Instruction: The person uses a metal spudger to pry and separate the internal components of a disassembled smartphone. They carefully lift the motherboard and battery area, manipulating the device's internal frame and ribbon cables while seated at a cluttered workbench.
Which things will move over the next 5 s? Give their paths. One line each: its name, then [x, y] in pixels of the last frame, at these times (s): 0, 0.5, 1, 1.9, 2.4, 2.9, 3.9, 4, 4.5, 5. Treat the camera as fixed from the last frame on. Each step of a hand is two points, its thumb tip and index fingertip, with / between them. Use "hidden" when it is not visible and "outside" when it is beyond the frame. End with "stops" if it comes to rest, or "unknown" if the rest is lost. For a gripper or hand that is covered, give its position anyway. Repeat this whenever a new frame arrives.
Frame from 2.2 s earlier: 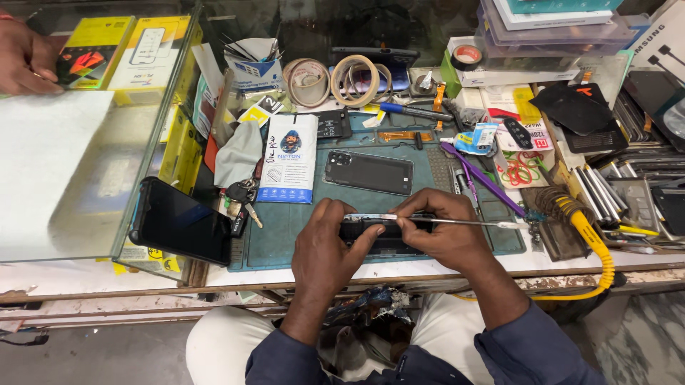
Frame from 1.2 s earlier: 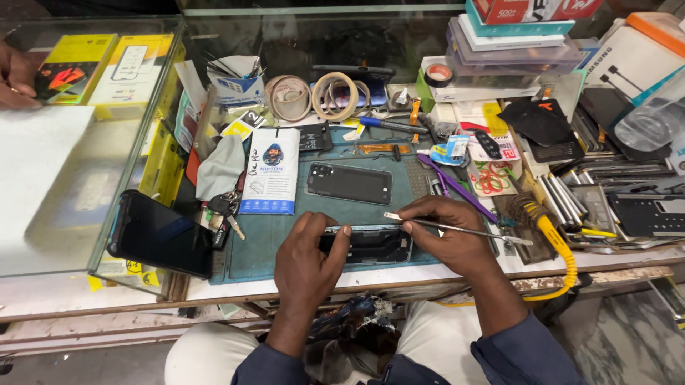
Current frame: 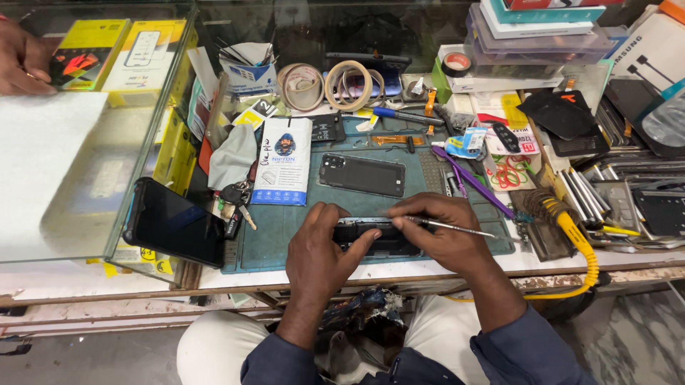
thin metal spudger: [447, 226] [460, 263] [492, 248] [488, 261] [489, 257] [474, 247] [454, 263] [454, 263] [464, 238] [463, 223]
left hand: [378, 235]/[344, 223] [377, 234]/[345, 221] [375, 231]/[343, 218] [366, 240]/[344, 216] [401, 259]/[386, 210] [396, 255]/[379, 207] [401, 246]/[384, 206] [402, 245]/[383, 206] [400, 246]/[390, 205] [396, 245]/[393, 213]
right hand: [400, 224]/[394, 214] [410, 235]/[397, 225] [460, 201]/[454, 191] [450, 220]/[438, 208] [458, 219]/[451, 205] [439, 231]/[438, 218] [422, 237]/[423, 227] [421, 236]/[422, 227] [424, 225]/[425, 224] [422, 217]/[420, 223]

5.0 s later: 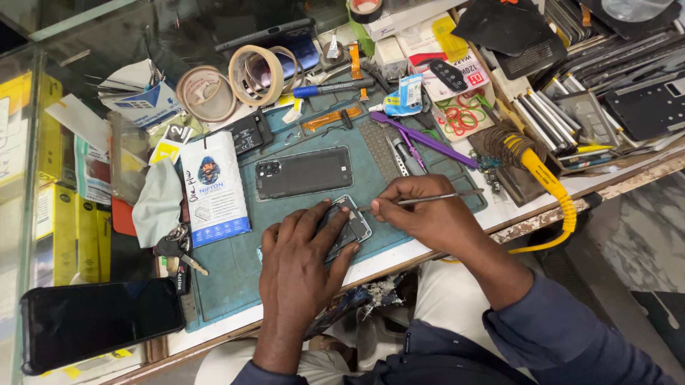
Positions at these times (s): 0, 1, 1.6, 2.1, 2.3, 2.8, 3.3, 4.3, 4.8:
thin metal spudger: [423, 199] [377, 204] [420, 243] [407, 245] [411, 235] [403, 238] [402, 209] [520, 246] [428, 205]
opened smartphone body with exposed internals: [324, 234] [328, 238] [321, 236] [319, 235] [320, 235] [316, 234] [316, 236] [314, 240] [311, 244]
left hand: [354, 247]/[343, 211] [356, 249]/[344, 213] [354, 248]/[346, 210] [353, 247]/[343, 210] [353, 247]/[343, 210] [353, 246]/[342, 209] [354, 248]/[344, 211] [353, 250]/[342, 213] [348, 263]/[331, 215]
right hand: [376, 206]/[378, 210] [359, 212]/[370, 209] [373, 228]/[371, 217] [367, 226]/[365, 214] [368, 221]/[368, 214] [358, 215]/[360, 207] [361, 205]/[360, 197] [471, 224]/[419, 218] [383, 183]/[364, 183]

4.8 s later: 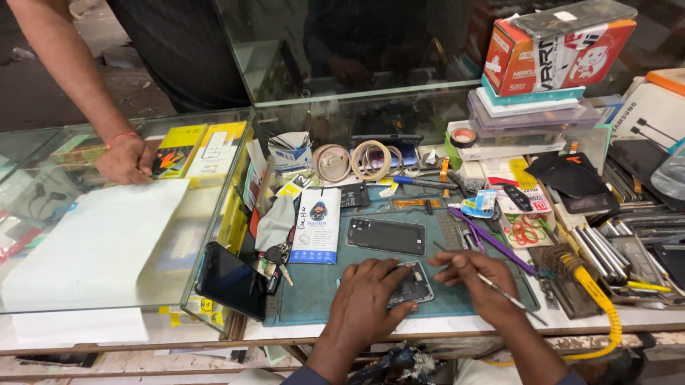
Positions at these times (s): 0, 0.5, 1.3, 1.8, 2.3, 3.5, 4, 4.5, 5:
thin metal spudger: [490, 283] [483, 299] [475, 263] [454, 270] [464, 318] [494, 322] [494, 320] [468, 322] [458, 322]
left hand: [413, 310]/[408, 267] [400, 311]/[406, 267] [386, 301]/[369, 254] [349, 277]/[349, 266] [364, 287]/[354, 269] [373, 295]/[356, 271] stops
right hand: [455, 255]/[437, 253] [441, 270]/[434, 264] [437, 250]/[435, 236] [426, 251]/[416, 237] [431, 311]/[425, 301] [457, 324]/[452, 315] [460, 325]/[453, 316] [430, 322]/[426, 313] [420, 323]/[413, 312]

